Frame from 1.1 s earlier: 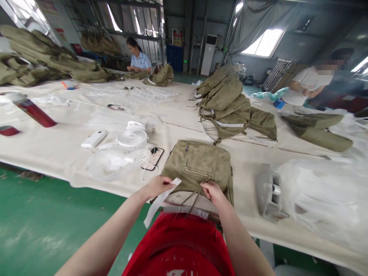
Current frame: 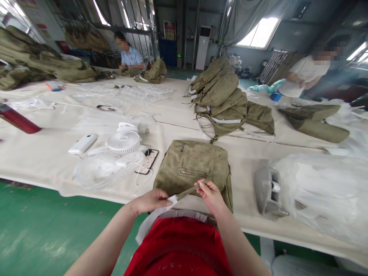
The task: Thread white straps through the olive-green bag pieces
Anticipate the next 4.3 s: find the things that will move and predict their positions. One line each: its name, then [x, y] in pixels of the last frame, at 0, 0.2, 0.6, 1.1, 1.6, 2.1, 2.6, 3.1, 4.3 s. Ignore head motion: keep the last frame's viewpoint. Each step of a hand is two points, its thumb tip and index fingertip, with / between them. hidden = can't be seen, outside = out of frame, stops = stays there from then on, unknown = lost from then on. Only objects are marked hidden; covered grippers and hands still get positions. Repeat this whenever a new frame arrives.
white strap strip: [152, 218] [152, 218] [154, 218] [167, 205] [173, 225] [169, 223] [163, 215] [173, 207] [177, 201]
left hand: [173, 204]/[166, 210] [173, 206]/[165, 212] [176, 203]/[171, 209] [187, 196]/[180, 200] [192, 195]/[185, 198] [189, 198]/[186, 202] [190, 196]/[185, 198] [198, 187]/[194, 190] [202, 183]/[199, 186]
right hand: [201, 185]/[201, 185] [202, 184]/[201, 184] [201, 188]/[200, 186] [202, 185]/[199, 190] [199, 183]/[200, 185] [206, 180]/[204, 184] [205, 184]/[201, 179] [209, 185]/[207, 175] [211, 184]/[207, 179]

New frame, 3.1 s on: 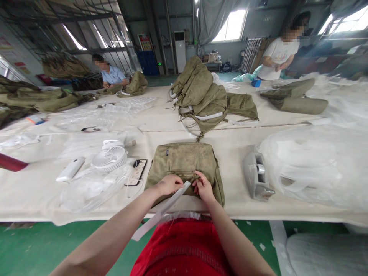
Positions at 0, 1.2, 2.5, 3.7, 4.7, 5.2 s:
white strap strip: [162, 211] [167, 205] [174, 204] hidden [170, 215] [174, 212]
left hand: [185, 186]/[183, 190] [189, 182]/[188, 185] [192, 175]/[189, 179] [188, 178]/[190, 175] [190, 177]/[191, 186] [188, 180]/[189, 186]
right hand: [197, 182]/[195, 172] [199, 180]/[195, 177] [197, 177]/[196, 180] [190, 176]/[190, 179] [190, 174]/[192, 182] [252, 178]/[252, 175]

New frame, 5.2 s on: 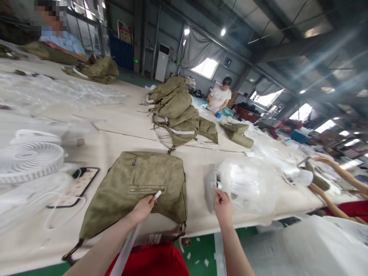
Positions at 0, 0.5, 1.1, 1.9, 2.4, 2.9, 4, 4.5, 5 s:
white strap strip: [130, 241] [134, 229] [133, 233] [124, 252] [125, 249] [159, 201] [135, 251] [123, 263] [119, 254]
right hand: [215, 195]/[214, 192] [225, 199]/[223, 203] [224, 218]/[224, 224] [153, 198]/[155, 205] [157, 204]/[154, 208] [158, 206]/[155, 209] [155, 209]/[154, 214] [155, 206]/[150, 207] [155, 203]/[155, 210]

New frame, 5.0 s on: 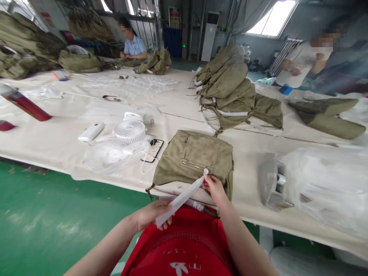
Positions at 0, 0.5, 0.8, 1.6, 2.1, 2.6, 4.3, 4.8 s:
white strap strip: [180, 201] [192, 183] [193, 182] [195, 181] [198, 181] [198, 181] stops
left hand: [173, 204]/[175, 213] [166, 203]/[173, 205] [164, 204]/[172, 205] [170, 195]/[164, 203] [169, 197]/[166, 205] [167, 200]/[167, 209] unknown
right hand: [205, 175]/[204, 180] [166, 199]/[167, 204] [167, 199]/[168, 204] [171, 197]/[171, 199] [173, 197]/[171, 197] [170, 201]/[175, 203] [171, 201]/[175, 202] [173, 210]/[179, 209]

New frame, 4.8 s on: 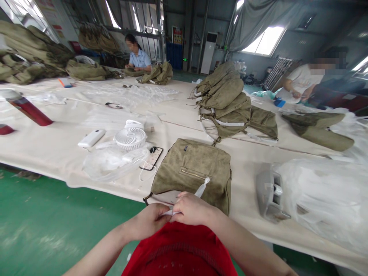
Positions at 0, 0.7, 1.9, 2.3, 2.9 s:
olive-green zippered bag: [194, 169] [194, 169] [195, 172] [200, 168] [226, 161]
white strap strip: [198, 192] [195, 195] [192, 208] [196, 195] [197, 202]
left hand: [172, 218]/[167, 227] [161, 197]/[160, 204] [159, 183]/[152, 187] [160, 176]/[161, 182] [160, 183]/[163, 188]
right hand: [171, 220]/[178, 220] [168, 234]/[170, 216] [227, 195]/[232, 192] [240, 179]/[236, 171] [207, 153]/[203, 146]

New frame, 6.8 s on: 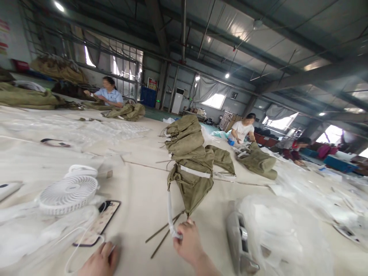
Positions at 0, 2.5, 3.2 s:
olive-green zippered bag: [193, 186] [178, 234] [178, 236]
white strap strip: hidden [248, 243] outside
left hand: [115, 247]/[115, 252] [170, 274]/[172, 267] [149, 262]/outside
right hand: [178, 237]/[179, 237] [254, 239]/[250, 245] [180, 248]/[182, 257]

